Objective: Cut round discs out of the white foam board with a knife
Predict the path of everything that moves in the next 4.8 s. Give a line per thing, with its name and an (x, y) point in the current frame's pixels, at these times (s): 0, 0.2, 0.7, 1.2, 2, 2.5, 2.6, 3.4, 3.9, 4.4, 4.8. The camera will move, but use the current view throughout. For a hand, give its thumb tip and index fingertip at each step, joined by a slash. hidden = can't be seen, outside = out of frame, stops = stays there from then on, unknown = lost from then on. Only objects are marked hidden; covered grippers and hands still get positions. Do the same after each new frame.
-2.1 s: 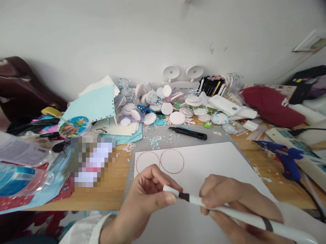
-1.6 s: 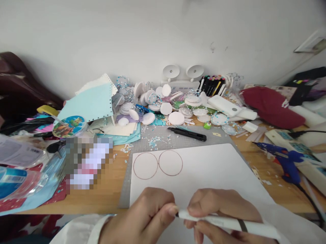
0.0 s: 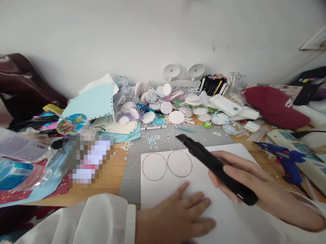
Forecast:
black utility knife: (216, 168) (207, 174) (190, 153) (183, 127) (164, 135) (171, 131) (170, 132) (175, 133) (177, 134) (168, 131) (168, 131)
white foam board with two drawn circles: (209, 190) (208, 189) (203, 185) stops
left hand: outside/(215, 224) outside/(216, 223) (204, 223)/(208, 210) (198, 199)/(202, 189) (203, 214)/(202, 193) (137, 174)/(137, 160) (113, 158)/(103, 146) (112, 153)/(100, 140) (196, 220)/(208, 191) (196, 198)/(207, 195) (195, 196)/(206, 195)
right hand: (219, 167)/(204, 162) (211, 178)/(196, 172) (201, 160)/(192, 149) (203, 121)/(182, 126) (180, 130)/(172, 131) (178, 130)/(170, 132) (178, 130)/(170, 133) (176, 131)/(173, 131) (169, 135)/(167, 136) (160, 140)/(165, 145) (160, 141)/(164, 145)

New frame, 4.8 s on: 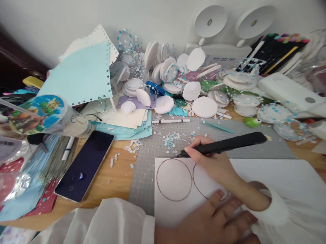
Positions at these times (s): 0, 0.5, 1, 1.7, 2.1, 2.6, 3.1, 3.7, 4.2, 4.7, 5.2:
black utility knife: (221, 146) (225, 152) (226, 150) (241, 148) (234, 161) (236, 163) (238, 163) (239, 168) (242, 169) (245, 171) (251, 173)
left hand: outside/(258, 240) outside/(259, 241) outside/(258, 239) outside/(260, 242) outside outside outside outside outside stops
right hand: (185, 148)/(192, 155) (184, 153)/(189, 159) (187, 150)/(197, 158) (206, 141)/(211, 152) (194, 152)/(188, 153) (194, 153)/(188, 154) (194, 154)/(189, 155) (193, 156)/(189, 160) (194, 157)/(189, 161) (195, 159)/(191, 163) (202, 155)/(199, 163)

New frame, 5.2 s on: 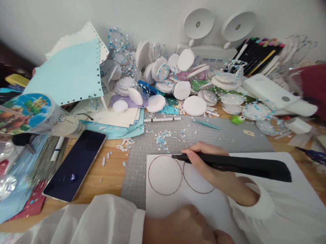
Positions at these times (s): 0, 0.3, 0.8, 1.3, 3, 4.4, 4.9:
black utility knife: (231, 164) (251, 148) (240, 185) (238, 192) (234, 205) (233, 210) (233, 210)
left hand: (205, 241)/(208, 242) (204, 228)/(201, 234) (208, 216)/(201, 229) (206, 219)/(198, 228) (212, 216)/(210, 217) unknown
right hand: (189, 150)/(187, 158) (223, 134)/(208, 133) (194, 163)/(192, 158) (192, 166)/(188, 162) (192, 173)/(191, 172) (192, 176)/(195, 179) (191, 180)/(199, 186)

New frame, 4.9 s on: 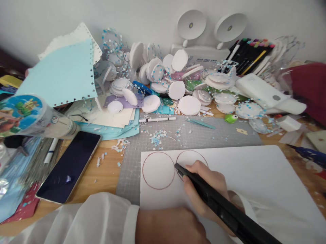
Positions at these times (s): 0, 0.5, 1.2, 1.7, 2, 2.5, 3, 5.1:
black utility knife: (223, 207) (223, 207) (242, 199) (237, 206) (235, 207) (231, 206) (247, 199) (220, 187)
right hand: (184, 179)/(191, 184) (186, 178)/(191, 183) (193, 173)/(194, 178) (186, 177)/(195, 185) (185, 179)/(198, 186) (184, 178)/(198, 188) (189, 175)/(191, 179) (179, 191)/(187, 184)

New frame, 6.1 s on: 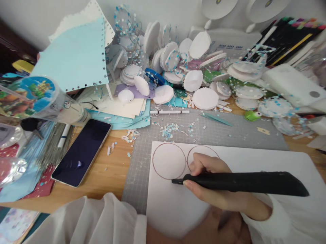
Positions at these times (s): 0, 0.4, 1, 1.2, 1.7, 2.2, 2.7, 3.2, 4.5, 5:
black utility knife: (239, 182) (239, 180) (258, 178) (246, 192) (234, 191) (228, 219) (235, 216) (234, 192) (220, 215) (211, 220)
right hand: (187, 182)/(201, 179) (189, 182)/(202, 179) (204, 173)/(197, 167) (189, 186)/(188, 180) (185, 183)/(185, 180) (184, 193)/(178, 195) (191, 195)/(185, 198) (192, 188)/(189, 190) (177, 190)/(171, 186) (176, 194)/(166, 197)

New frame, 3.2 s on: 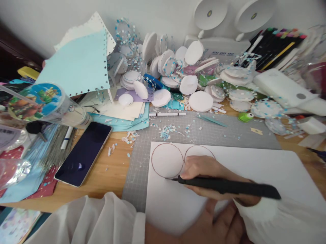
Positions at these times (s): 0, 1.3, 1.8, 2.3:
black utility knife: (226, 186) (213, 208) (204, 213) (220, 213)
right hand: (188, 185)/(185, 186) (174, 187)/(168, 183) (173, 191)/(164, 193) (178, 187)/(172, 193)

